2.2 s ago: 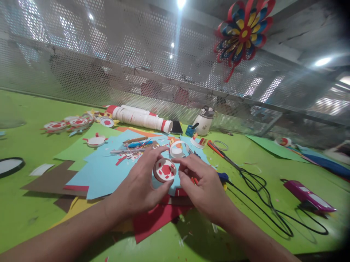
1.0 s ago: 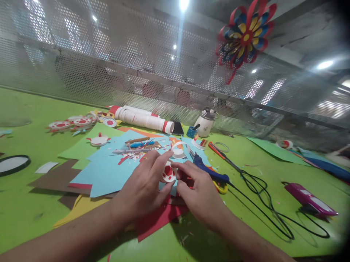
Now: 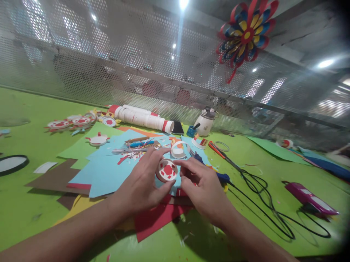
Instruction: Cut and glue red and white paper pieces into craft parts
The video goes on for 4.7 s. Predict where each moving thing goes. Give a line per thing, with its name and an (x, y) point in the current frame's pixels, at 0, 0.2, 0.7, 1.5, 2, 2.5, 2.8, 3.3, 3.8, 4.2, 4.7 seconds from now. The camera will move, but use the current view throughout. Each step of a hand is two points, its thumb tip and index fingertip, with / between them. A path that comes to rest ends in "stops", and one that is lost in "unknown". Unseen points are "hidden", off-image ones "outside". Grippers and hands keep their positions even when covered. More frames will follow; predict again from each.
white paper disc with red pattern: (167, 170) (166, 169) (166, 168) (168, 166) (173, 166) (176, 170) (171, 165) (167, 162) (167, 167) (170, 169) (171, 170)
left hand: (169, 176)/(172, 150) (169, 174)/(172, 149) (168, 176)/(172, 150) (168, 173)/(169, 151) (171, 177)/(173, 149) (175, 180)/(176, 146) (171, 175)/(171, 146) (169, 173)/(168, 152) (170, 175)/(171, 158) (172, 178)/(171, 159) (173, 181)/(173, 160)
right hand: (185, 178)/(171, 169) (188, 177)/(173, 166) (185, 177)/(171, 167) (200, 157)/(193, 151) (187, 157)/(183, 159) (182, 164)/(185, 175) (178, 160)/(180, 172) (186, 153)/(183, 155) (192, 158)/(189, 159) (183, 165)/(181, 157) (185, 160)/(182, 163)

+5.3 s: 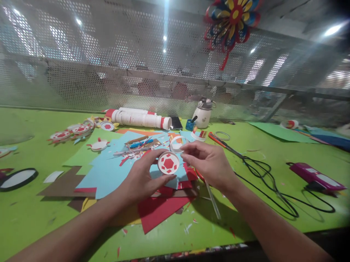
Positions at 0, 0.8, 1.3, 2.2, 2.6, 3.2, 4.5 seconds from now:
white paper disc with red pattern: (168, 163) (168, 165) (168, 159) (167, 158) (166, 159) (150, 145) (151, 147)
left hand: (172, 174)/(169, 153) (167, 173)/(168, 153) (167, 171)/(168, 151) (167, 171)/(168, 148) (170, 170)/(168, 144) (160, 150)/(156, 145) (161, 150)/(157, 147)
right hand: (181, 156)/(180, 151) (174, 159)/(176, 167) (175, 160)/(174, 166) (172, 160)/(176, 164) (172, 161)/(174, 166) (177, 156)/(177, 159) (165, 189)/(167, 193)

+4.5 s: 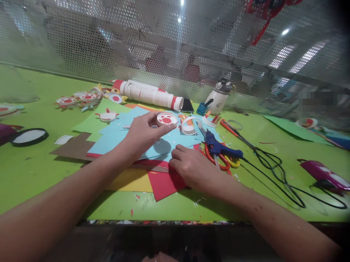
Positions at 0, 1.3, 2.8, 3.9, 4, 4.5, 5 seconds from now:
white paper disc with red pattern: (167, 120) (172, 127) (180, 142) (181, 143) (180, 143) (168, 128) (152, 114)
left hand: (179, 125)/(173, 122) (183, 132)/(175, 122) (189, 149)/(185, 135) (186, 142)/(184, 136) (186, 143)/(182, 136) (174, 130)/(172, 121) (157, 118)/(153, 110)
right hand: (175, 165)/(176, 170) (190, 136)/(189, 141) (185, 143)/(182, 145) (200, 128)/(198, 130) (199, 128)/(196, 129) (228, 124)/(221, 128) (225, 141)/(221, 138)

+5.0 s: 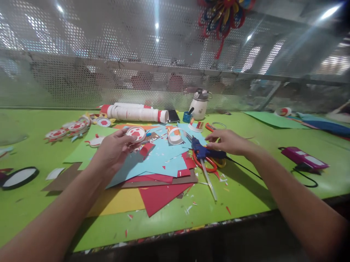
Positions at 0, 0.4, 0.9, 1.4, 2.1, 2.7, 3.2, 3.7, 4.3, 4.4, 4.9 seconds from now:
white paper disc with red pattern: (136, 135) (136, 134) (152, 145) (156, 148) (161, 152) stops
blue hot glue gun: (201, 151) (201, 150) (202, 148) (211, 131) (193, 147) (193, 148) (194, 148) (194, 149) (192, 155) (191, 155) (197, 146)
left hand: (141, 137)/(137, 131) (141, 136)/(138, 132) (157, 145)/(156, 136) (161, 150)/(160, 139) (166, 154)/(164, 144) (166, 156)/(165, 146) stops
right hand: (208, 145)/(205, 142) (215, 153)/(206, 148) (213, 154)/(204, 148) (216, 143)/(208, 141) (195, 155)/(192, 161) (195, 156)/(197, 165) (196, 155)/(203, 167) (196, 157)/(201, 168) (196, 161)/(191, 165) (195, 162)/(189, 163) (199, 153)/(196, 157)

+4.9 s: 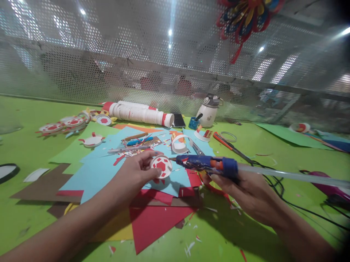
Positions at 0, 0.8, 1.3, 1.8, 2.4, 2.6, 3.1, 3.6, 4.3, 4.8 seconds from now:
blue hot glue gun: (209, 165) (200, 158) (198, 163) (217, 171) stops
left hand: (166, 171)/(165, 159) (164, 166)/(162, 152) (165, 170)/(163, 155) (167, 172)/(169, 164) (170, 173)/(171, 167) (171, 173)/(170, 169) stops
right hand: (211, 174)/(205, 177) (210, 166)/(199, 155) (212, 161)/(204, 153) (175, 171)/(173, 177) (172, 176)/(173, 183) (169, 179)/(169, 186) (169, 175)/(173, 184) (168, 177)/(169, 185) (174, 171)/(172, 174) (173, 170)/(172, 174)

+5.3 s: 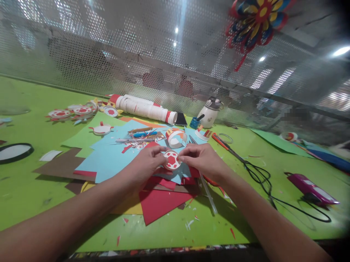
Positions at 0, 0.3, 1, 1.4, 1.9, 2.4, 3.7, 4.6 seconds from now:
white paper disc with red pattern: (172, 160) (172, 160) (171, 161) (171, 161) (172, 161) (171, 162) (171, 156) (168, 153)
left hand: (176, 160)/(175, 153) (175, 163)/(176, 155) (175, 162)/(177, 157) (174, 163)/(176, 156) (175, 162)/(176, 154) (176, 163)/(176, 157) (175, 158)/(172, 146) (168, 150)/(169, 145)
right hand: (180, 158)/(177, 161) (181, 159)/(177, 162) (181, 160)/(178, 162) (181, 160)/(177, 163) (180, 160)/(177, 162) (180, 160)/(179, 162) (186, 151)/(186, 156) (204, 143)/(203, 148)

